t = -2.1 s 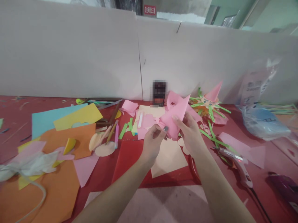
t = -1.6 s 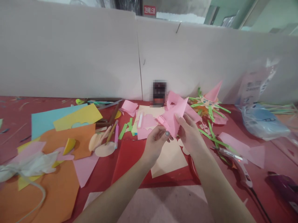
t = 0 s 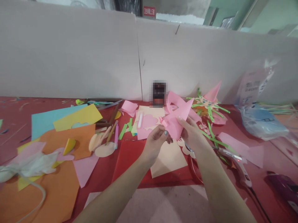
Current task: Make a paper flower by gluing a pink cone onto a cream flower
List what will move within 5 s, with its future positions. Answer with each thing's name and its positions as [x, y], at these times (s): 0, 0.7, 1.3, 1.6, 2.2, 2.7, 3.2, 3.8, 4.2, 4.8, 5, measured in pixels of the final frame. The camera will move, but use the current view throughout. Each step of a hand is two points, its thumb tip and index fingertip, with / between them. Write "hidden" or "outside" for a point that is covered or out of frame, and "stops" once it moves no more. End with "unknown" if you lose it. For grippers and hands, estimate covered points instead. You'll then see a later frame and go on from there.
left hand: [168, 131]/[167, 134] [168, 129]/[165, 134] [168, 131]/[166, 134] [170, 131]/[165, 136] [164, 129]/[166, 134] [169, 130]/[166, 135] [170, 131]/[164, 137] [167, 129]/[160, 137] [167, 131]/[168, 135] [171, 132]/[172, 134] [172, 135]/[171, 136]
right hand: [179, 117]/[176, 117] [178, 119]/[175, 113] [177, 117]/[174, 116] [175, 118]/[173, 116] [182, 119]/[177, 114] [179, 117]/[175, 115] [178, 117]/[175, 114] [182, 121]/[177, 114] [186, 115]/[180, 113] [181, 118]/[179, 109] [176, 122]/[177, 108]

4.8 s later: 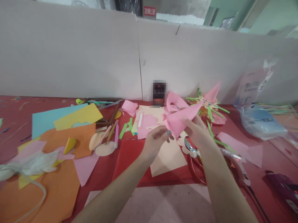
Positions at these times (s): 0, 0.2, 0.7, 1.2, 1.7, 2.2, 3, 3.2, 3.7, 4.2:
pink paper cone: [181, 120] [181, 120] [182, 118] [182, 119] [182, 119] [177, 119] [176, 120] [174, 121] [171, 123] [176, 120]
left hand: [171, 131]/[172, 133] [172, 134]/[171, 135] [173, 134]/[171, 138] [173, 135]/[172, 137] [173, 133]/[171, 137] [166, 127]/[164, 131] [160, 124]/[161, 132] [158, 124]/[158, 133] [155, 123]/[154, 133] [159, 125]/[162, 130]
right hand: [181, 118]/[179, 109] [175, 121]/[177, 107] [175, 123]/[178, 111] [176, 124]/[177, 114] [174, 125]/[174, 116] unknown

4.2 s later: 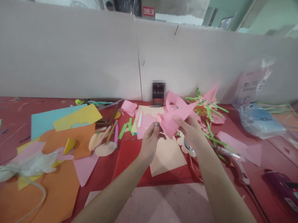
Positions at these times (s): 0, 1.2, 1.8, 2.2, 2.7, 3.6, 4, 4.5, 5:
left hand: [158, 125]/[162, 130] [157, 125]/[158, 133] [153, 124]/[156, 129] [155, 125]/[159, 129] [155, 126]/[156, 133] [156, 125]/[160, 132] [159, 126]/[161, 132] [156, 125]/[159, 130] [163, 127]/[165, 131]
right hand: [176, 118]/[175, 114] [170, 121]/[169, 117] [169, 121]/[170, 116] [169, 121]/[170, 117] [167, 121]/[168, 118] [171, 121]/[173, 115] [170, 121]/[172, 114] [169, 121]/[171, 118] [177, 118]/[174, 119]

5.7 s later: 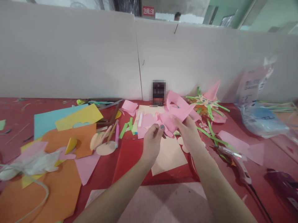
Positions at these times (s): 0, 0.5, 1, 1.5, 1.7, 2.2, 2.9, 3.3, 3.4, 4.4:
pink paper cone: [174, 118] [171, 119] [170, 119] [167, 122] [165, 122] [162, 123] [161, 126] [163, 133] [163, 133] [165, 135]
left hand: [163, 125]/[162, 135] [159, 124]/[159, 133] [158, 124]/[158, 134] [158, 124]/[158, 130] [153, 124]/[156, 128] [151, 121]/[150, 129] [153, 120]/[155, 126] [159, 122]/[158, 129] stops
right hand: [173, 116]/[174, 116] [170, 118]/[171, 118] [171, 117]/[172, 116] [168, 120]/[168, 115] [167, 121]/[166, 116] [163, 125]/[162, 116] [169, 120]/[168, 115] [169, 121]/[167, 124] [168, 121]/[166, 125] [168, 122]/[164, 121]

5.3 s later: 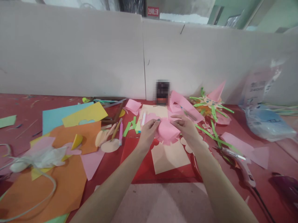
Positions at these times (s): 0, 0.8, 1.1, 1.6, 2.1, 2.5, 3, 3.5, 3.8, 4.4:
pink paper cone: [168, 131] [168, 135] [165, 130] [167, 131] [167, 132] [165, 132] [164, 133] [165, 132] [168, 135] [166, 140]
left hand: [161, 121]/[158, 129] [163, 122]/[159, 131] [158, 120]/[156, 128] [159, 121]/[157, 128] [163, 121]/[161, 127] [161, 121]/[159, 126] [161, 121]/[160, 125] [159, 120]/[158, 124] [163, 124]/[161, 123] [163, 129]/[163, 130]
right hand: [171, 122]/[171, 118] [172, 121]/[170, 121] [171, 123]/[168, 125] [172, 123]/[169, 121] [171, 123]/[169, 120] [170, 122]/[168, 120] [169, 123]/[167, 120] [170, 123]/[168, 120] [171, 123]/[168, 120] [177, 124]/[175, 119]

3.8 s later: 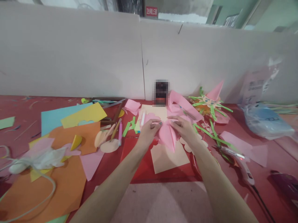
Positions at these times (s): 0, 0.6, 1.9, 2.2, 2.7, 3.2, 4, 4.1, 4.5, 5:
pink paper cone: [167, 134] [165, 140] [160, 154] [157, 152] [157, 152] [158, 151] [158, 153] [158, 153] [158, 151] [159, 148]
cream paper flower: [187, 146] [187, 146] [195, 144] [204, 130] [159, 142] [160, 160] [160, 162] [160, 162] [163, 158] [164, 156]
scissors with red and yellow handles: hidden [200, 155] [200, 155] [200, 155] [200, 155] [200, 155] [200, 155] [200, 155] [197, 151] [194, 148]
left hand: [162, 123]/[161, 123] [162, 129]/[162, 130] [161, 142]/[166, 140] [148, 135]/[154, 128] [148, 144]/[146, 130] [145, 154]/[150, 144] unknown
right hand: [170, 123]/[167, 119] [176, 124]/[174, 119] [204, 138]/[203, 138] [211, 130]/[210, 129] [171, 138]/[172, 135] [169, 151]/[166, 147] [171, 159]/[165, 148] [171, 160]/[165, 148] [197, 160]/[198, 151] [196, 161]/[196, 150]

